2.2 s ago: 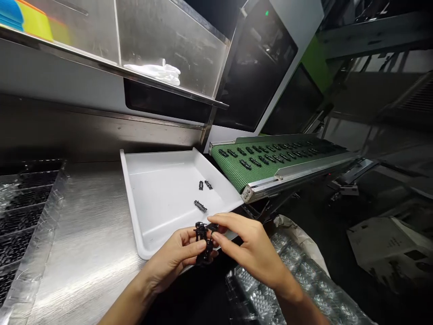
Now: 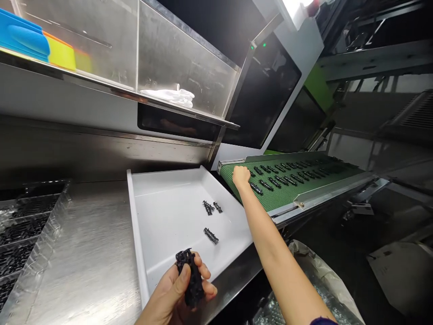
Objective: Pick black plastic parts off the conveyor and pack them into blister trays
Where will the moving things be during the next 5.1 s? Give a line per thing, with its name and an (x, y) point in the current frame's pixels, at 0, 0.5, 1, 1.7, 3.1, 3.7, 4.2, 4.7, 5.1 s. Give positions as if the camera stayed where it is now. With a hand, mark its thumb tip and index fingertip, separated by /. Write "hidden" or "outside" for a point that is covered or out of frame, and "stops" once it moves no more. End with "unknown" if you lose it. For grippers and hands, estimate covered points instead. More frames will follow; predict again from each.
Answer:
first stack of black plastic parts: (190, 276) (205, 275) (220, 309) (230, 323) outside outside (228, 312) (230, 305) (236, 312)
small black plastic part: hidden (229, 299) outside outside hidden hidden hidden hidden hidden
small black plastic part: (256, 189) (256, 189) (256, 189) (256, 189) (256, 189) (256, 189) (250, 194) (261, 316) outside
left hand: (192, 259)/(200, 261) (222, 278)/(217, 266) (239, 311)/(232, 300) (243, 322)/(241, 302) (236, 310)/(245, 292) outside/(253, 313) (243, 309)/(243, 293) (247, 306)/(247, 287) (244, 298)/(247, 287)
right hand: (230, 170)/(235, 167) (230, 277)/(218, 276) (256, 319)/(237, 310) outside/(247, 305) outside/(250, 283) outside/(242, 289) (251, 195)/(247, 191) (256, 303)/(239, 288) outside/(246, 283)

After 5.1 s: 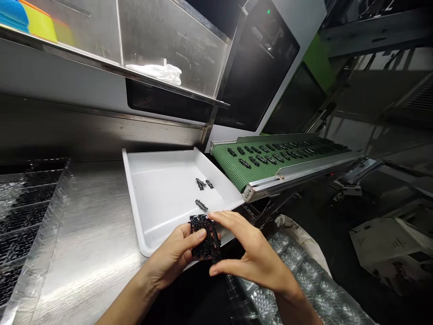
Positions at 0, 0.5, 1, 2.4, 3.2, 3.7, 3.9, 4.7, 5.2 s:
first stack of black plastic parts: (204, 237) (202, 241) (199, 229) (205, 233) (197, 232) (187, 222) (175, 222) (185, 229) (187, 231)
small black plastic part: (244, 163) (244, 163) (242, 160) (220, 235) hidden hidden hidden hidden hidden
small black plastic part: (232, 152) (232, 152) (232, 152) (232, 152) (232, 152) (223, 152) (222, 152) (205, 238) (207, 234)
left hand: (210, 229)/(217, 227) (208, 235)/(216, 231) (208, 226)/(213, 220) (216, 231)/(221, 225) (207, 229)/(214, 223) (198, 218)/(202, 213) (184, 214)/(191, 209) (200, 228)/(202, 217) (201, 234)/(204, 224)
right hand: (210, 280)/(210, 217) (204, 276)/(216, 204) (237, 164)/(236, 162) (217, 259)/(221, 215) (203, 258)/(207, 211) (218, 159)/(217, 159) (217, 148)/(220, 147) (210, 240)/(202, 219) (208, 233)/(204, 222)

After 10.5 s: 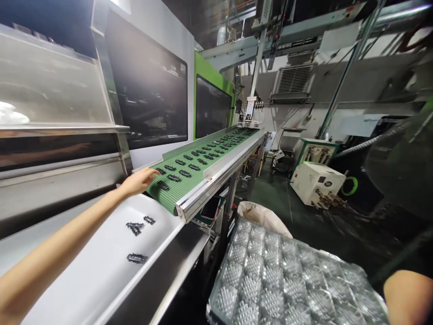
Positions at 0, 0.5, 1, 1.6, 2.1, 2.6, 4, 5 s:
second stack of black plastic parts: hidden hidden (173, 322) (165, 299) (141, 319) (127, 310) (37, 322) outside
left hand: (159, 178)/(161, 175) (163, 181)/(164, 182) outside/(188, 300) (146, 309)/(153, 265) outside/(143, 290) (121, 315)/(138, 278) (25, 323)/(59, 295) outside/(138, 308)

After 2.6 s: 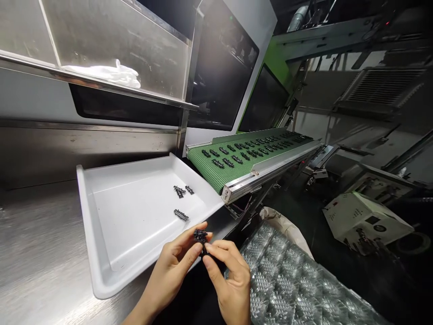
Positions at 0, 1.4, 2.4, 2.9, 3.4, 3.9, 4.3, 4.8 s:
second stack of black plastic parts: (202, 242) (153, 222) (201, 261) (196, 270) (188, 261) (182, 250) (178, 252) (163, 239)
small black plastic part: hidden hidden (211, 167) (211, 167) (211, 167) (211, 167) (211, 167) (215, 196)
left hand: (202, 242)/(206, 225) (153, 219)/(158, 213) (206, 259)/(210, 244) (198, 263)/(207, 255) (191, 251)/(202, 246) (184, 240)/(192, 242) (183, 243)/(191, 240) (165, 231)/(175, 226)
right hand: (208, 257)/(204, 248) (185, 165)/(188, 171) (207, 289)/(206, 260) (195, 305)/(205, 248) (187, 295)/(199, 244) (182, 280)/(193, 235) (187, 250)/(188, 216) (209, 177)/(205, 180)

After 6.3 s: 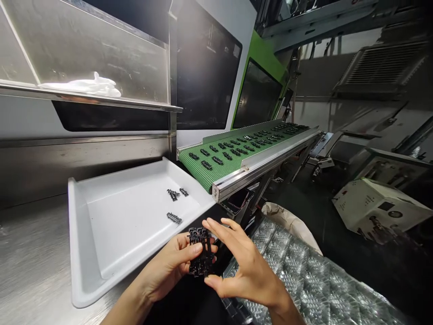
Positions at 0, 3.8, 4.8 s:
second stack of black plastic parts: (200, 252) (224, 247) (197, 250)
right hand: (207, 276)/(206, 221) (225, 266)/(235, 234) (205, 270)/(211, 225)

